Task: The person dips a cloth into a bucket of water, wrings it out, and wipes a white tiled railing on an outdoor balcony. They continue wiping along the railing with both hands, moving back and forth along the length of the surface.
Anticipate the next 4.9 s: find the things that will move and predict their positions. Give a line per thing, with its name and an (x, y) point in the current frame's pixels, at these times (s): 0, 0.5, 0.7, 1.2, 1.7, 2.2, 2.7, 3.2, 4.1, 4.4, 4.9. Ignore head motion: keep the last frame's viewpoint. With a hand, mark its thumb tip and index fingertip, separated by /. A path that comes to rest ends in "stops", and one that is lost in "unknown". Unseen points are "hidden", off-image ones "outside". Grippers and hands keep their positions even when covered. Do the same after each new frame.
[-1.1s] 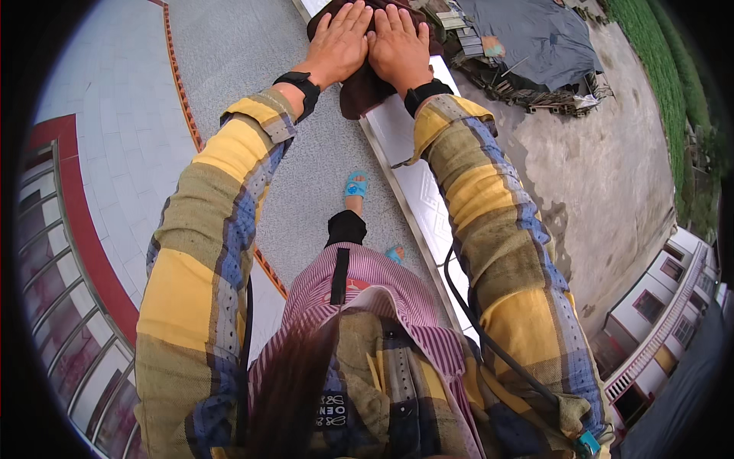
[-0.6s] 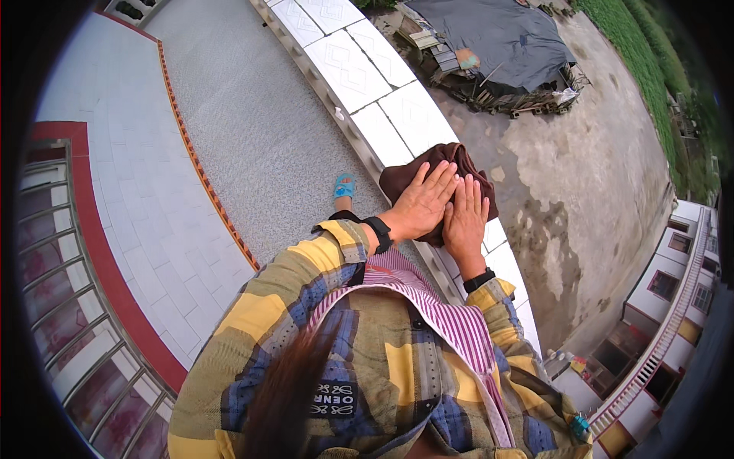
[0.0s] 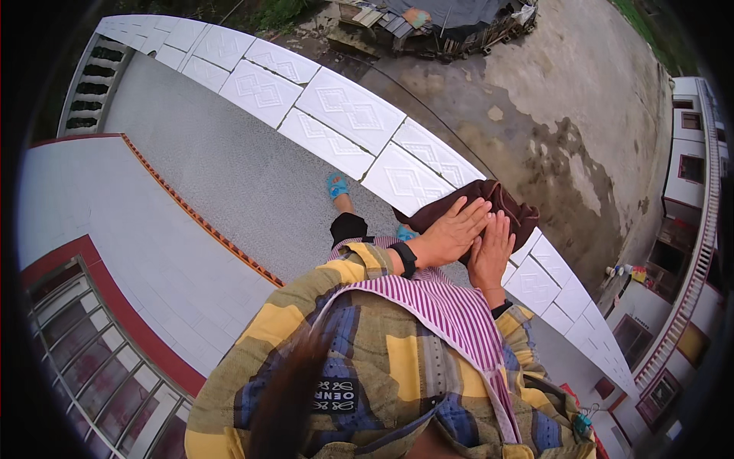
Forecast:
brown cloth: (473, 218) (390, 146) (398, 145) (388, 149) (390, 147) (391, 151) stops
left hand: (471, 240)/(489, 214) (379, 144)/(391, 114) (376, 143)/(389, 113) (376, 142)/(389, 112) (377, 142)/(389, 112) (379, 144)/(392, 113) (380, 145)/(393, 114) (383, 145)/(395, 115) (387, 150)/(398, 116) stops
right hand: (477, 237)/(492, 214) (382, 139)/(398, 115) (381, 184)/(389, 162) (501, 287)/(509, 288) (507, 281)/(510, 287) (487, 267)/(493, 271) (473, 261)/(485, 266) (485, 261)/(486, 266) (424, 226)/(437, 224) (431, 215)/(441, 218) (456, 210)/(466, 205)

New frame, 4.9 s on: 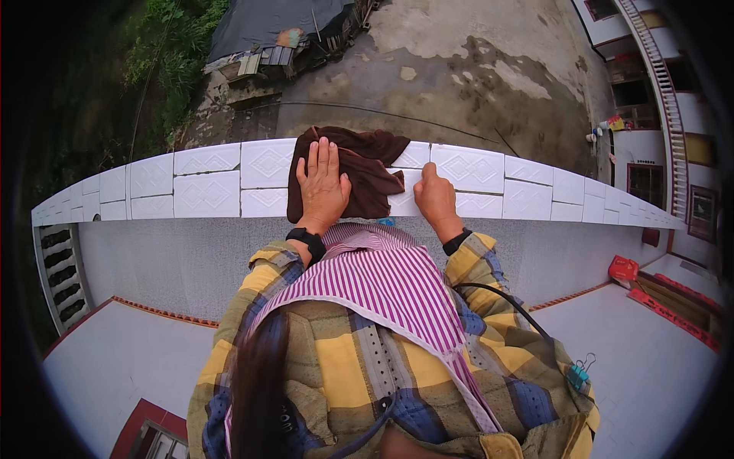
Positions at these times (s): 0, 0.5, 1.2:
brown cloth: (345, 171) (338, 170) (452, 170)
left hand: (342, 175)/(332, 143) (326, 172)/(322, 143) (466, 178)/(467, 150)
right hand: (422, 183)/(427, 174) (447, 207)/(449, 195) (455, 199)/(455, 158)

